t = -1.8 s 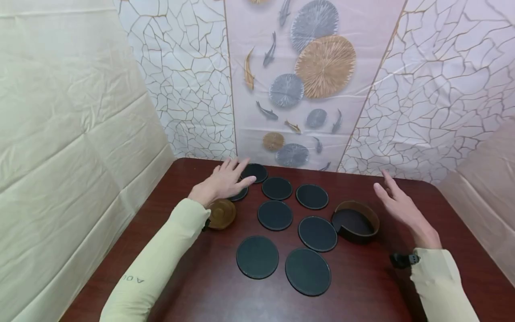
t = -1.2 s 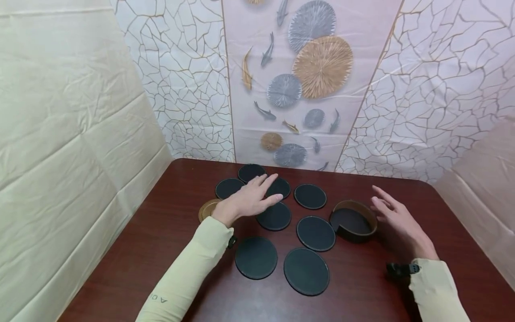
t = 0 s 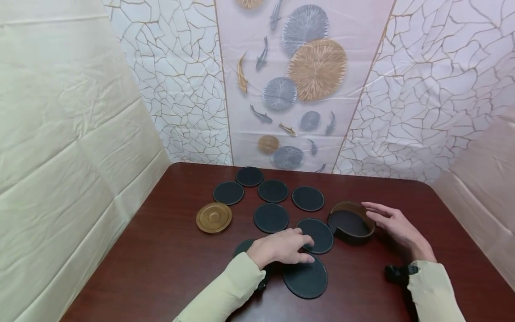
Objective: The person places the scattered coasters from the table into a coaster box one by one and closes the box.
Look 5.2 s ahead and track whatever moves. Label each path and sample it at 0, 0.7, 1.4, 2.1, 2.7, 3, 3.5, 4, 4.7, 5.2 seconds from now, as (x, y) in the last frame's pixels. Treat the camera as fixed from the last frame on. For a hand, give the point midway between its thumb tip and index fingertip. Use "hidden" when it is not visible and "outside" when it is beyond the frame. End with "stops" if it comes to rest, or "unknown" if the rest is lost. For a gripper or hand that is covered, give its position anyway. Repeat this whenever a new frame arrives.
black round coaster: (305, 275) (307, 281) (308, 280) (312, 278) (315, 233) (316, 211) (325, 205) (336, 208) (339, 209) (348, 216)
left hand: (318, 253) (317, 270) (309, 267) (316, 256) (314, 212) (309, 194) (313, 194) (323, 198) (327, 202) (337, 209)

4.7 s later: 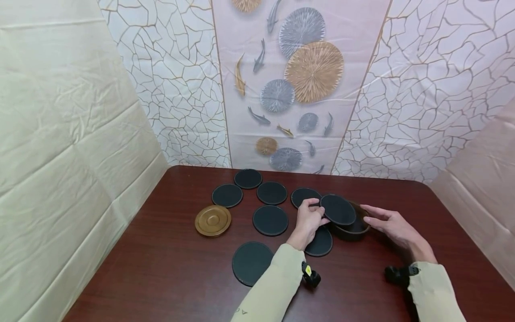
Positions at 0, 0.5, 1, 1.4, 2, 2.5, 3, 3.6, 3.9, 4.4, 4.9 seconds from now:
black round coaster: (338, 210) (347, 217) (347, 222) stops
left hand: (326, 203) (336, 210) (335, 211) (326, 210) (311, 212) (310, 218) (310, 223) (312, 228) (313, 235) (313, 223) (313, 222)

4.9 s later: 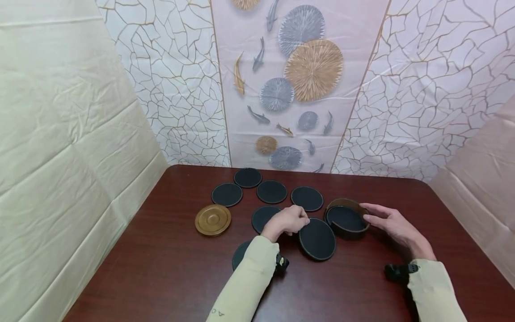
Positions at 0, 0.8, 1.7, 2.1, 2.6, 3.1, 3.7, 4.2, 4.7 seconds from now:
black round coaster: (317, 239) (317, 218) (326, 205) (334, 207) (340, 210) (348, 214) (347, 218) stops
left hand: (313, 220) (309, 206) (316, 196) (324, 199) (329, 202) (334, 206) (335, 205) (323, 204) (318, 213)

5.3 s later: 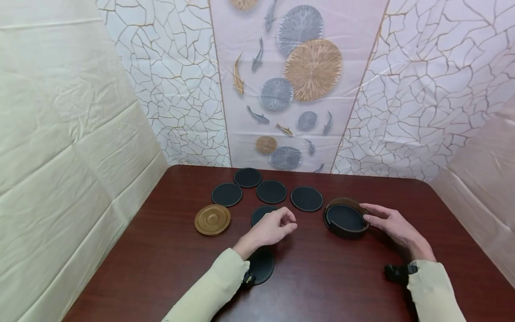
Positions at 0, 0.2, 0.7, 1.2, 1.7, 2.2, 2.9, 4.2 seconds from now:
black round coaster: (258, 266) (258, 266) (258, 266) (258, 266) (248, 261) (248, 263) (246, 262) (272, 230)
left hand: (300, 224) (295, 232) (263, 232) (257, 242) (255, 245) (254, 249) (256, 243) (272, 210)

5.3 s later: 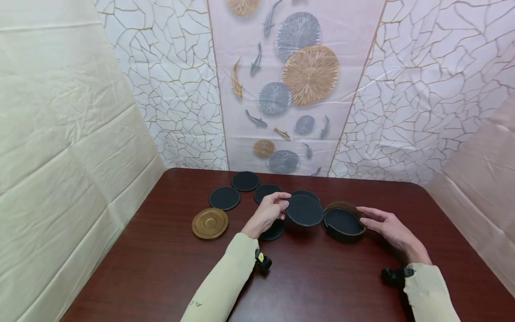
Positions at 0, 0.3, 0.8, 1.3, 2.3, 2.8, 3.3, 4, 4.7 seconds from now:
black round coaster: (304, 210) (311, 208) (324, 208) (332, 213) (343, 217) stops
left hand: (294, 199) (300, 198) (312, 199) (320, 204) (331, 208) (332, 213) (323, 213) (302, 211) (278, 204)

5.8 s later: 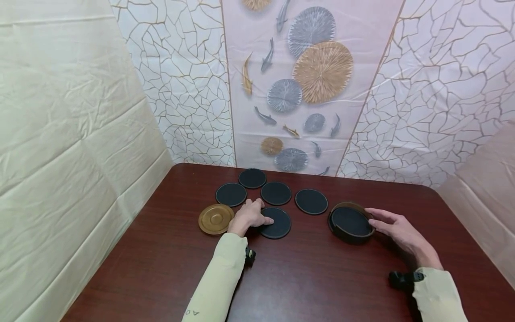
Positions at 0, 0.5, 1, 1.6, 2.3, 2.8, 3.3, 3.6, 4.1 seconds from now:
black round coaster: (274, 223) (275, 225) (275, 224) (276, 224) (275, 225) (279, 222) (293, 211) (304, 205) (319, 204)
left hand: (273, 213) (271, 214) (271, 213) (273, 213) (272, 213) (276, 208) (285, 199) (293, 195) (307, 196)

